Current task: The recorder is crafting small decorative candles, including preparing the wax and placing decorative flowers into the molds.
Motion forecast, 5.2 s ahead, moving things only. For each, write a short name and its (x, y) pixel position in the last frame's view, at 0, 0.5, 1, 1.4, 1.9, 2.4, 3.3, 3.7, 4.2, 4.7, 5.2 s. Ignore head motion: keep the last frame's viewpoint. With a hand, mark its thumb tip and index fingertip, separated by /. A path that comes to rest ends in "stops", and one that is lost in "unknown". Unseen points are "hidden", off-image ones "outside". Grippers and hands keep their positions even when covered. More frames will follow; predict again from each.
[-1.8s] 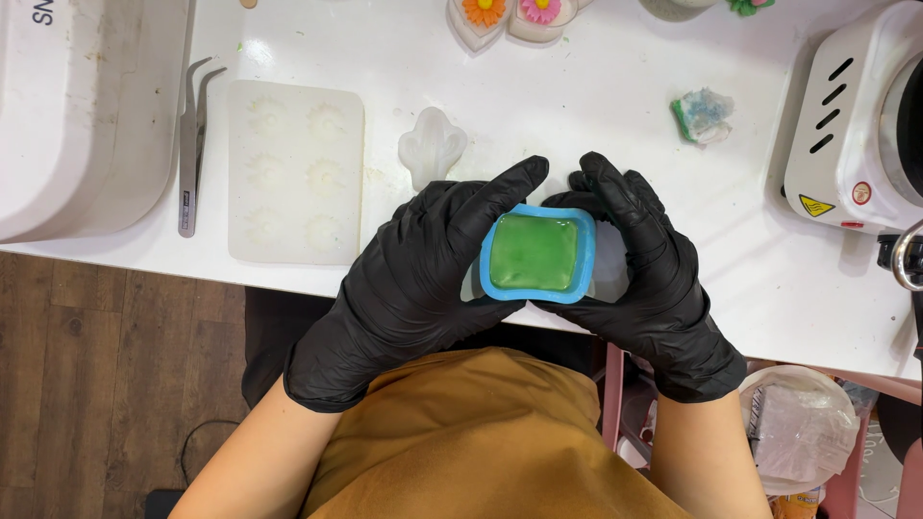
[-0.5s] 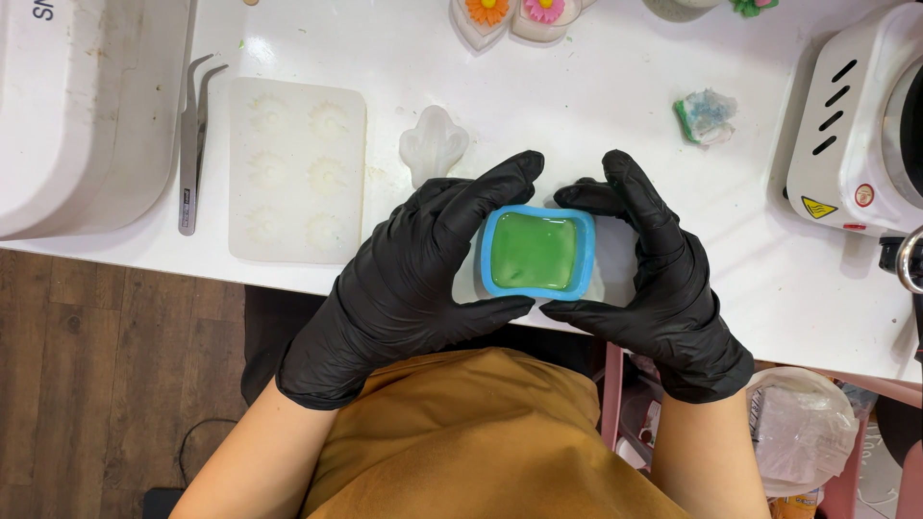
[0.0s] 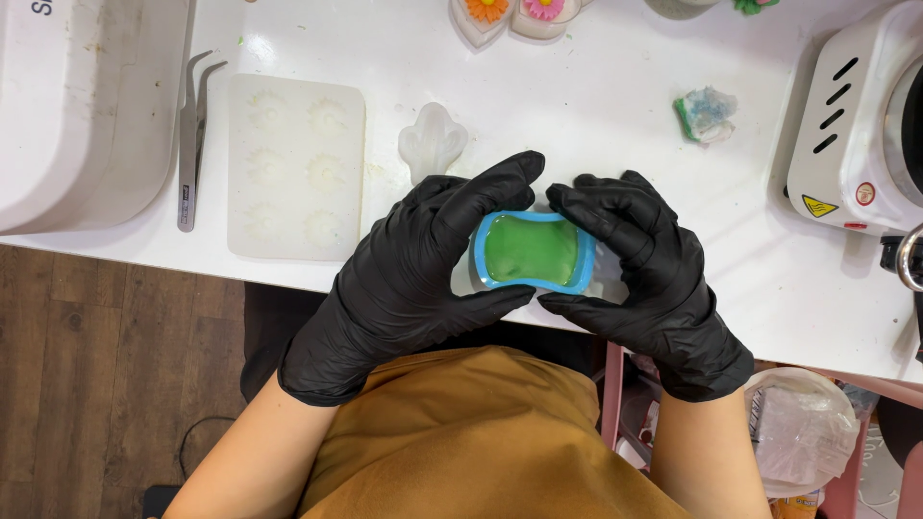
left hand: (528, 298)/(529, 179) (528, 293)/(528, 179) (525, 300)/(537, 177) (519, 296)/(541, 173) (518, 294)/(540, 178) (522, 299)/(545, 185) (518, 301)/(542, 188) (517, 299)/(538, 188) (517, 297)/(538, 187) (515, 295)/(536, 191) (516, 301)/(539, 196)
right hand: (542, 290)/(564, 188) (534, 275)/(557, 204) (536, 275)/(555, 203) (533, 278)/(555, 202) (535, 293)/(558, 197) (536, 289)/(564, 196) (530, 288)/(556, 202) (530, 284)/(555, 208) (534, 281)/(553, 210) (532, 284)/(555, 205) (528, 290)/(552, 200)

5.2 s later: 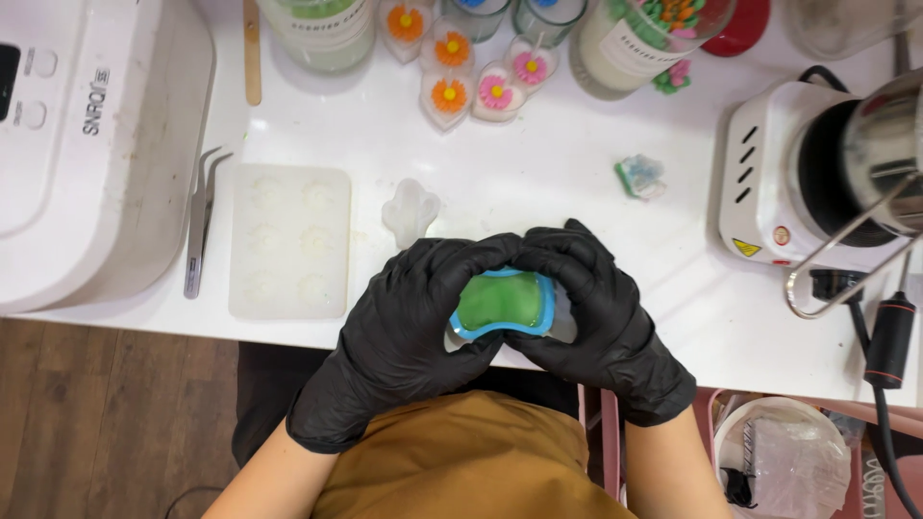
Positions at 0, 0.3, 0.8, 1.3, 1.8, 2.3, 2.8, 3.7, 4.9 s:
blue silicone cup of green wax: (502, 303) (500, 299) (520, 309) (501, 298) (513, 282) (528, 287) (529, 272) (513, 296) (507, 263)
curved metal tweezers: (198, 223) (198, 223) (198, 223) (198, 223) (198, 223) (198, 223) (198, 223) (346, 271) (611, 309)
left hand: (493, 341)/(506, 249) (491, 342)/(503, 247) (517, 362)/(526, 241) (499, 348)/(490, 237) (497, 342)/(503, 224) (507, 344)/(516, 229) (311, 252)/(285, 227) (355, 297)/(348, 284) (497, 309)/(497, 194)
right hand: (505, 332)/(520, 251) (501, 334)/(517, 244) (513, 349)/(540, 238) (512, 320)/(523, 227) (531, 290)/(541, 202) (540, 291)/(555, 214) (530, 310)/(546, 212) (585, 288)/(622, 255) (588, 308)/(597, 285)

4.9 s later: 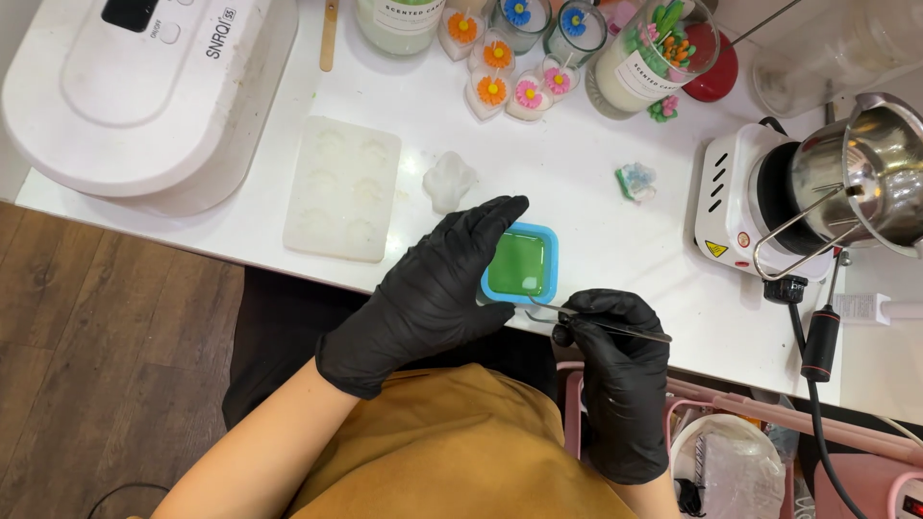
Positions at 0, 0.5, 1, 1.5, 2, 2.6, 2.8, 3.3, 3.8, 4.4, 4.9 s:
blue silicone cup of green wax: (519, 264) (519, 266) (518, 269) (517, 272) (515, 275) (512, 278) (512, 278) (517, 276) (516, 275) (532, 273) (532, 282)
curved metal tweezers: (598, 321) (589, 306) (591, 283) (591, 279) (589, 276) (588, 272) (588, 272) (580, 276) (579, 271) (614, 288) (672, 258)
crumpled wax-stained tissue: (635, 182) (635, 182) (635, 182) (635, 182) (635, 182) (635, 182) (635, 182) (635, 182) (635, 182) (635, 182) (619, 207)
left hand: (504, 308)/(521, 199) (507, 306)/(517, 224) (512, 303)/(518, 240) (516, 302)/(519, 242) (515, 303)/(521, 242) (510, 314)/(525, 240) (511, 315)/(528, 239) (512, 317)/(527, 237) (510, 318)/(525, 234) (529, 334)/(534, 226) (602, 218)/(626, 185)
right hand: (578, 321)/(586, 301) (568, 309)/(575, 293) (575, 291)/(576, 269) (574, 286)/(574, 263) (572, 282)/(570, 261) (562, 282)/(563, 260) (560, 284)/(561, 260) (576, 273)/(562, 253) (589, 274)/(579, 259) (636, 288)/(619, 272) (686, 291)/(679, 260)

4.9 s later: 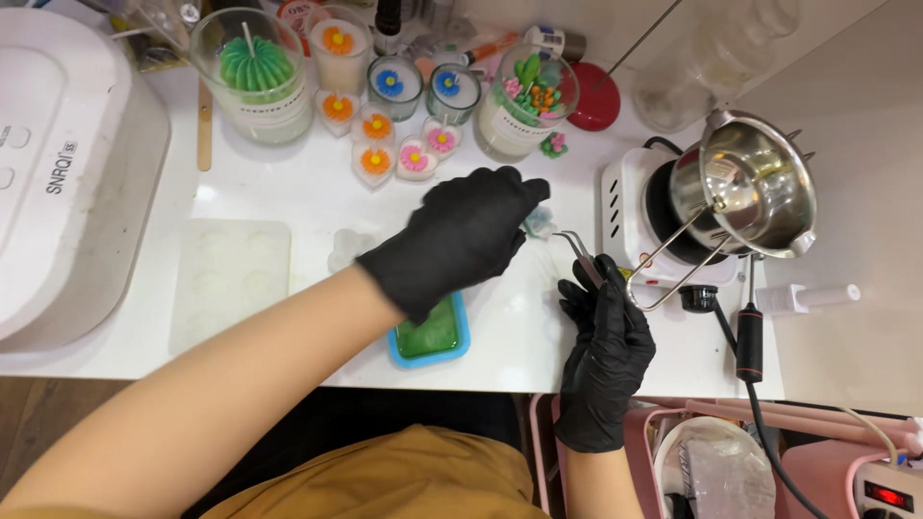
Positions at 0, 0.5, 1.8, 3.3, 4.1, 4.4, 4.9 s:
curved metal tweezers: (588, 265) (574, 268) (544, 319) (517, 314) (512, 311) (511, 305) (511, 297)
crumpled wax-stained tissue: (538, 222) (522, 244) (326, 214) stops
left hand: (519, 237)/(535, 203) (516, 258)/(512, 230) (421, 300)/(406, 220) (440, 347)/(431, 259) (440, 346)/(429, 265) (440, 347)/(431, 269) (445, 347)/(434, 274)
right hand: (614, 293)/(606, 263) (603, 298)/(586, 263) (554, 331)/(562, 291) (522, 318)/(527, 290) (519, 316)/(525, 291) (517, 309)/(523, 285) (518, 306)/(525, 288)

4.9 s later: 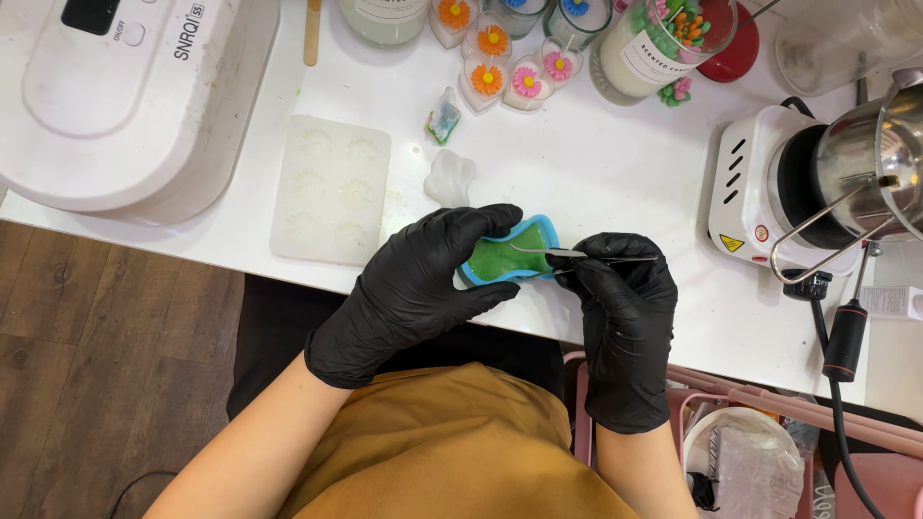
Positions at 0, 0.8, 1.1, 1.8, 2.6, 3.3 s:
right hand: (589, 265)/(600, 248) (588, 257)/(595, 236) (583, 254)/(592, 233) (578, 248)/(588, 224) (573, 250)/(582, 230) (589, 249)/(599, 220)

